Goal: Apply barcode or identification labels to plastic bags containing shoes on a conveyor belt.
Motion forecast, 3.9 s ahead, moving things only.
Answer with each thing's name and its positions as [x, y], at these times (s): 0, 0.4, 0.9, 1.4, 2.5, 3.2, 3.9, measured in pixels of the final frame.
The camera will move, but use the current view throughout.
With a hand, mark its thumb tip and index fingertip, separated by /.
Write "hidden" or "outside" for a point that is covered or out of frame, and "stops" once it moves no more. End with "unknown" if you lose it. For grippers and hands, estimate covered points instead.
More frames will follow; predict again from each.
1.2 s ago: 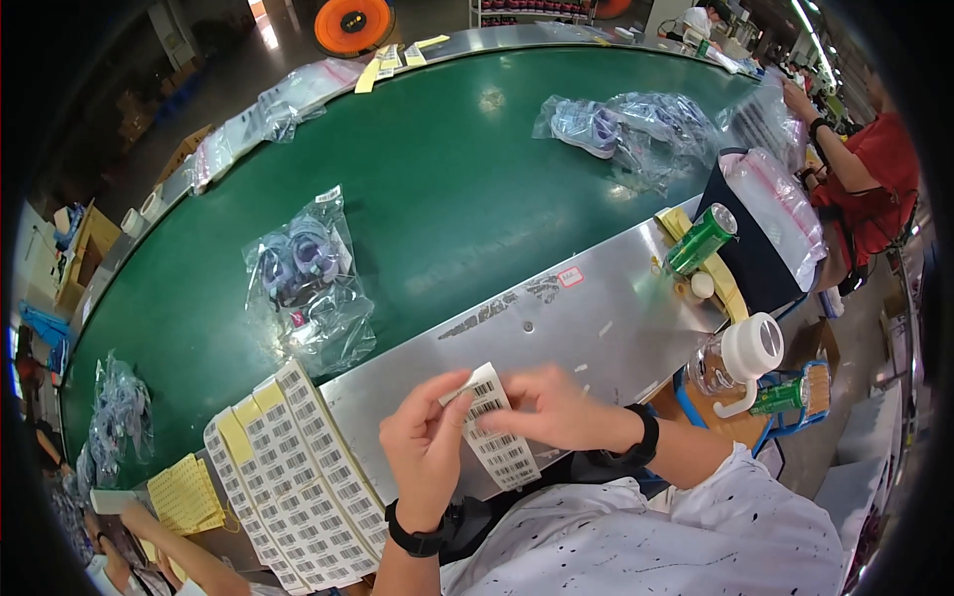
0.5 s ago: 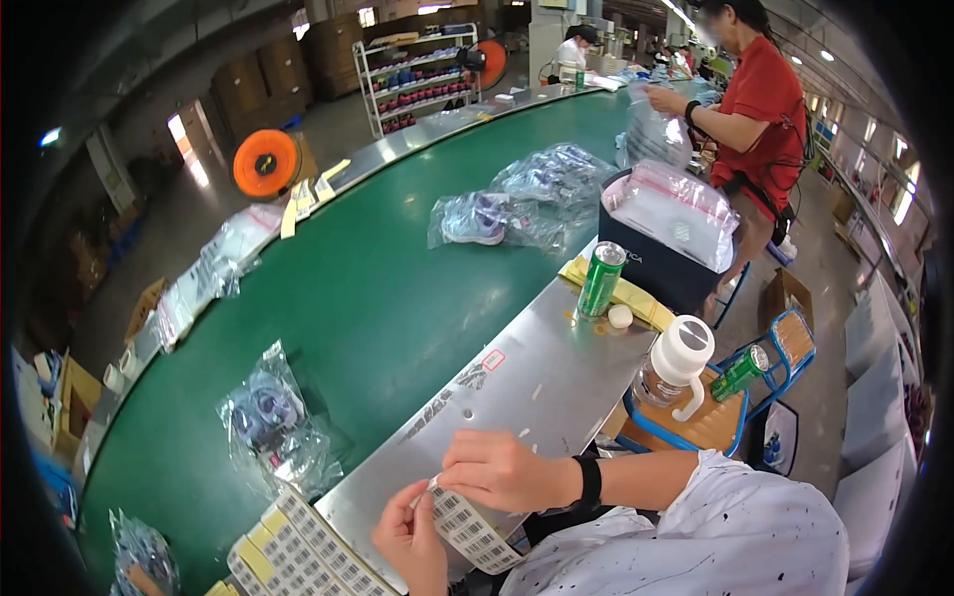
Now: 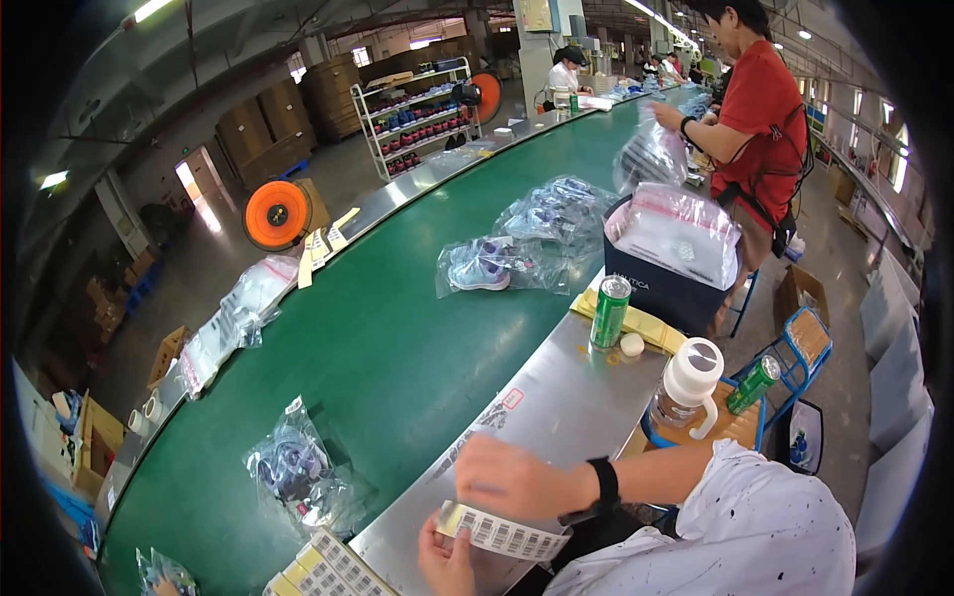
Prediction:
strip of barcode labels: [501, 533] [524, 539] [516, 533] [495, 550] [509, 547] stops
clear bag of blue shoes: [496, 265] [481, 270] [471, 285] [398, 411] [369, 420] [369, 420] [337, 420]
small white barcode label: [487, 316] [493, 247] [429, 292] [308, 358] [387, 318] [375, 353] [353, 351]
left hand: [463, 529]/[448, 513] [501, 543]/[481, 529] [494, 539]/[464, 524] [449, 548]/[434, 535] [483, 551]/[463, 542] [492, 555]/[471, 546] [484, 550]/[464, 541]
right hand: [467, 486]/[466, 479] [518, 287]/[503, 251] [458, 325]/[440, 294] [368, 407]/[345, 367] [399, 317]/[399, 310] [379, 353]/[380, 353] [348, 461]/[336, 450]

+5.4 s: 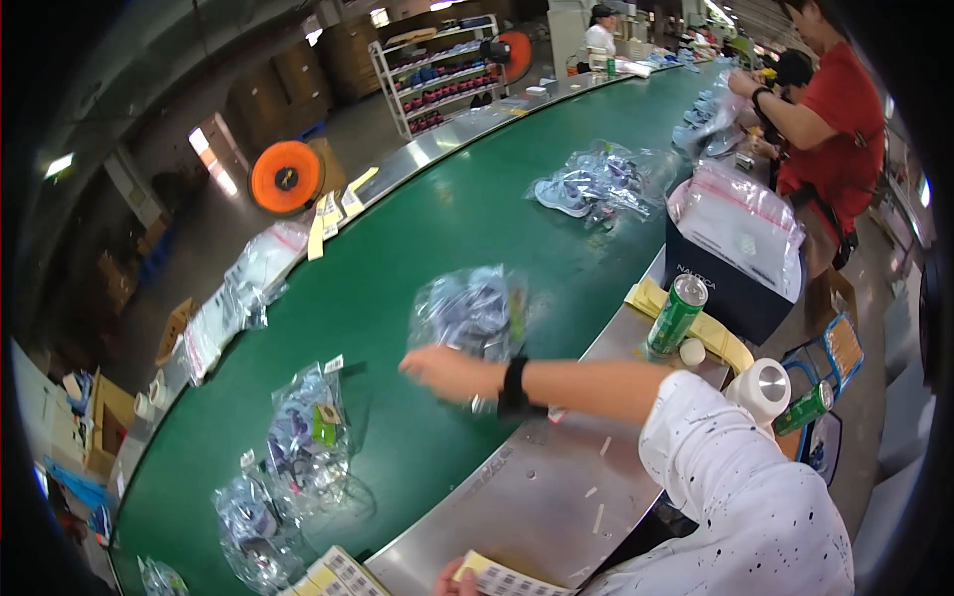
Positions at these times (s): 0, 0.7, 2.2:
strip of barcode labels: [514, 581] [491, 575] [522, 563]
clear bag of blue shoes: [470, 328] [413, 416] [413, 416]
small white barcode label: hidden [457, 532] [444, 355]
left hand: [463, 571]/[459, 559] [457, 553]/[444, 539] [483, 551]/[456, 533]
right hand: [431, 376]/[415, 369] [465, 525]/[467, 520] [463, 403]/[460, 373]

